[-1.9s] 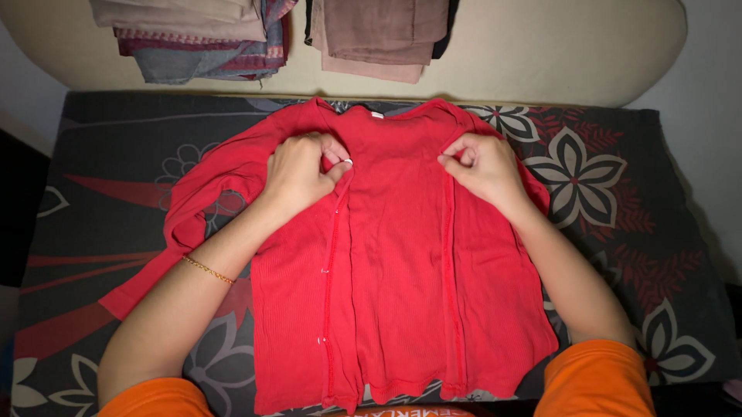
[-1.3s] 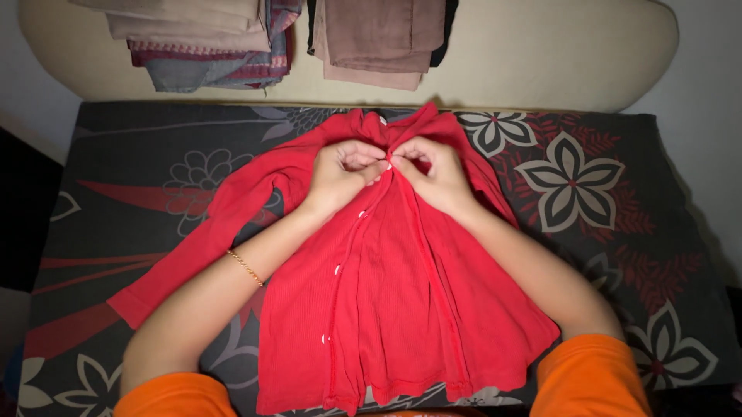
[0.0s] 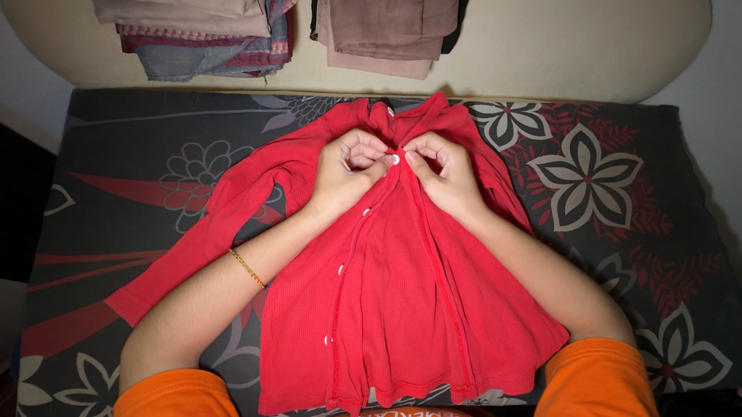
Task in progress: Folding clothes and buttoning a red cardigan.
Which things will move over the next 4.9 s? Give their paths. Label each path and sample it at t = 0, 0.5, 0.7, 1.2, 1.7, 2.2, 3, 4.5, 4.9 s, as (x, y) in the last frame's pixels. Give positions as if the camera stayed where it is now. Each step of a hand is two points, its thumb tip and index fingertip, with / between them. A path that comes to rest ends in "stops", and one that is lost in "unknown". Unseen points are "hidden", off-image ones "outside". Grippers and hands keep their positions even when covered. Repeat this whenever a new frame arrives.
left hand: (388, 160)/(384, 151) (386, 158)/(380, 149) (387, 158)/(381, 149) (384, 161)/(385, 148) (385, 160)/(389, 153) (382, 161)/(386, 155) (347, 222)/(352, 214) (391, 223)/(387, 222) (393, 222)/(397, 219)
right hand: (409, 155)/(407, 153) (407, 158)/(405, 159) (410, 158)/(403, 158) (400, 165)/(403, 160) (396, 170)/(402, 158) (395, 173)/(403, 160) (419, 213)/(437, 209) (418, 228)/(410, 224) (409, 229)/(412, 225)

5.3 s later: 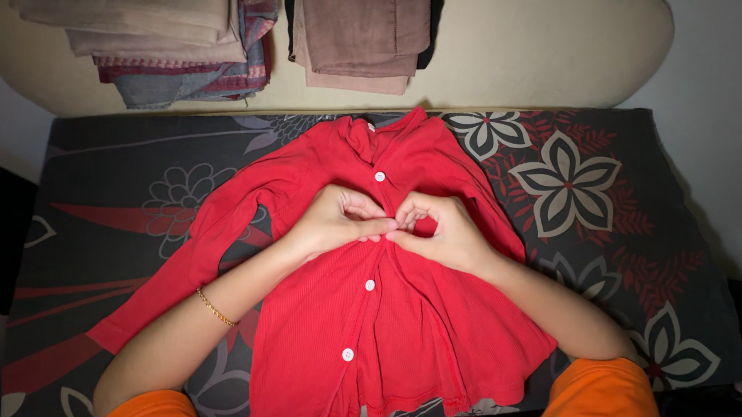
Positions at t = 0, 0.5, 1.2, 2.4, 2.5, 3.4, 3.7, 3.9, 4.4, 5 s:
red cardigan: (380, 266) (382, 265) (383, 262) (384, 266) (385, 267) (383, 255) (386, 252) (386, 253) (387, 251) (385, 244)
left hand: (388, 225)/(388, 223) (384, 219)/(387, 217) (383, 210)/(379, 208) (396, 225)/(389, 215) (398, 228)/(389, 217) (371, 211)/(355, 199) (359, 223)/(343, 217) (360, 224)/(353, 219) (393, 222)/(390, 216) (386, 212)/(388, 199)
right hand: (392, 235)/(398, 227) (395, 233)/(400, 221) (398, 219)/(400, 210) (409, 219)/(413, 215) (409, 221)/(411, 220) (380, 243)/(395, 214) (388, 229)/(387, 219) (388, 235)/(390, 217) (411, 212)/(408, 209) (412, 208)/(407, 208)

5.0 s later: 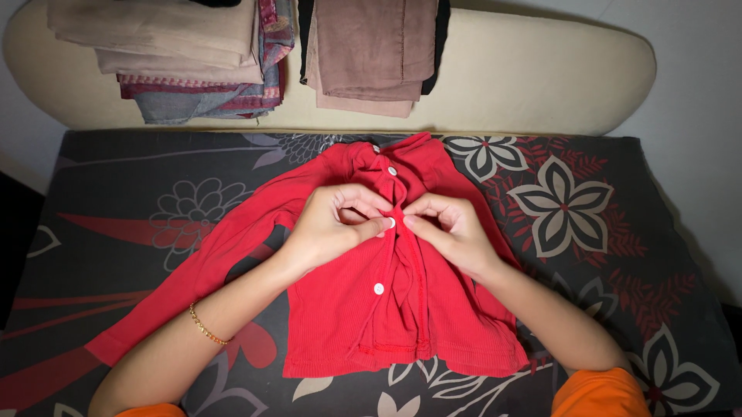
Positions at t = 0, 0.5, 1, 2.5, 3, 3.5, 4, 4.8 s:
left hand: (385, 224)/(387, 212) (388, 226)/(375, 216) (385, 223)/(369, 216) (379, 225)/(384, 218) (385, 231)/(388, 217) (386, 227)/(385, 215) (391, 237)/(385, 224) (386, 229)/(372, 222)
right hand: (409, 221)/(404, 221) (404, 222)/(400, 224) (404, 226)/(397, 223) (391, 237)/(400, 225) (391, 242)/(401, 227) (398, 235)/(403, 220) (403, 233)/(411, 223) (398, 224)/(396, 220)

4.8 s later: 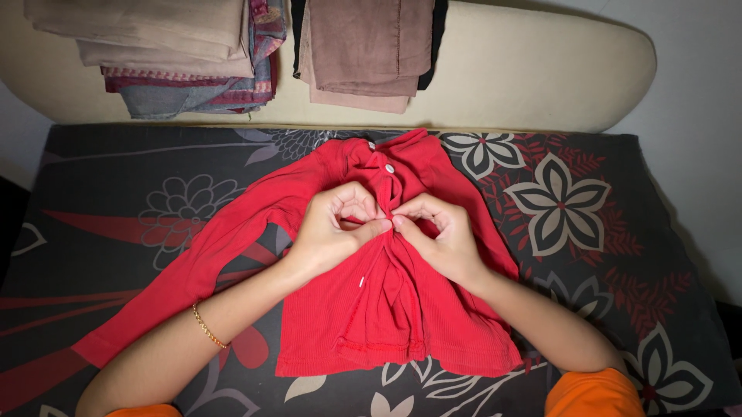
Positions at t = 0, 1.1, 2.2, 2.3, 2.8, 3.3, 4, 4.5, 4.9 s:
left hand: (386, 226)/(373, 218) (388, 224)/(372, 216) (389, 227)/(381, 216) (389, 227)/(382, 217) (386, 224)/(376, 213) (393, 226)/(378, 210) (372, 290)/(370, 281) (390, 273)/(382, 266) (394, 271)/(391, 266)
right hand: (399, 221)/(397, 217) (400, 227)/(407, 209) (396, 239)/(406, 215) (396, 238)/(407, 218) (400, 233)/(406, 223) (405, 229)/(406, 217) (415, 281)/(429, 268) (425, 273)/(431, 261) (416, 269)/(420, 255)

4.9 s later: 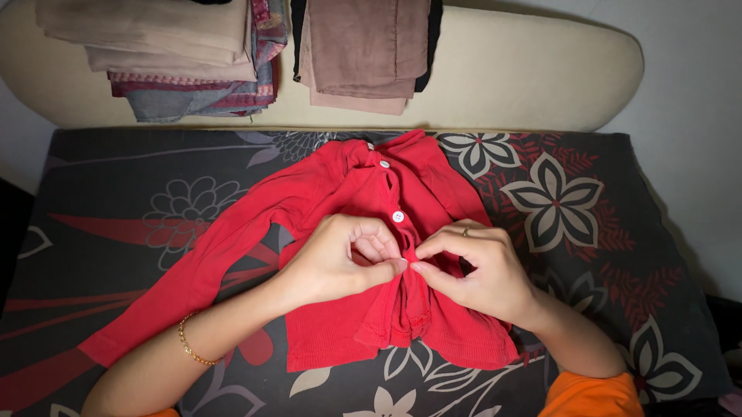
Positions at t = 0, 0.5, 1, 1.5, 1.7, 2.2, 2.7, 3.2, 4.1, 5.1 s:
red cardigan: (387, 243) (385, 242) (386, 243) (387, 241) (387, 240) (387, 241) (386, 241) (387, 243) (388, 242) (388, 222)
left hand: (398, 269)/(395, 264) (403, 264)/(397, 262) (400, 255)/(402, 252) (396, 246)/(400, 240) (394, 242)/(399, 239) (397, 245)/(401, 233) (393, 243)/(383, 238) (394, 242)/(374, 232) (400, 247)/(381, 232) (289, 109)/(284, 98)
right hand: (419, 266)/(423, 253) (422, 264)/(419, 255) (420, 262)/(421, 254) (408, 257)/(420, 245) (411, 257)/(418, 245) (414, 252)/(420, 248) (405, 257)/(414, 242) (401, 262)/(412, 252) (420, 244)/(419, 240) (474, 157)/(472, 156)

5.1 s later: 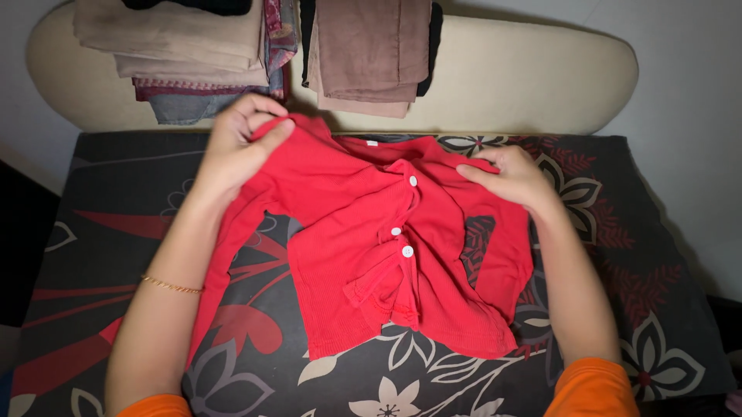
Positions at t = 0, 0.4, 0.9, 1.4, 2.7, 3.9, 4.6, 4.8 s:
red cardigan: (383, 232) (376, 214) (365, 213) (407, 130) (718, 106) (363, 230) (367, 237) (370, 228)
left hand: (289, 127)/(285, 118) (249, 118)/(246, 88) (270, 110)/(277, 72) (176, 8)/(171, 8) unknown
right hand: (463, 169)/(462, 169) (520, 135)/(497, 118) (489, 130)/(472, 120) (586, 55)/(586, 36) (647, 239)/(677, 209) (476, 302)/(478, 274) (508, 356)/(509, 342) (513, 296)/(508, 279)

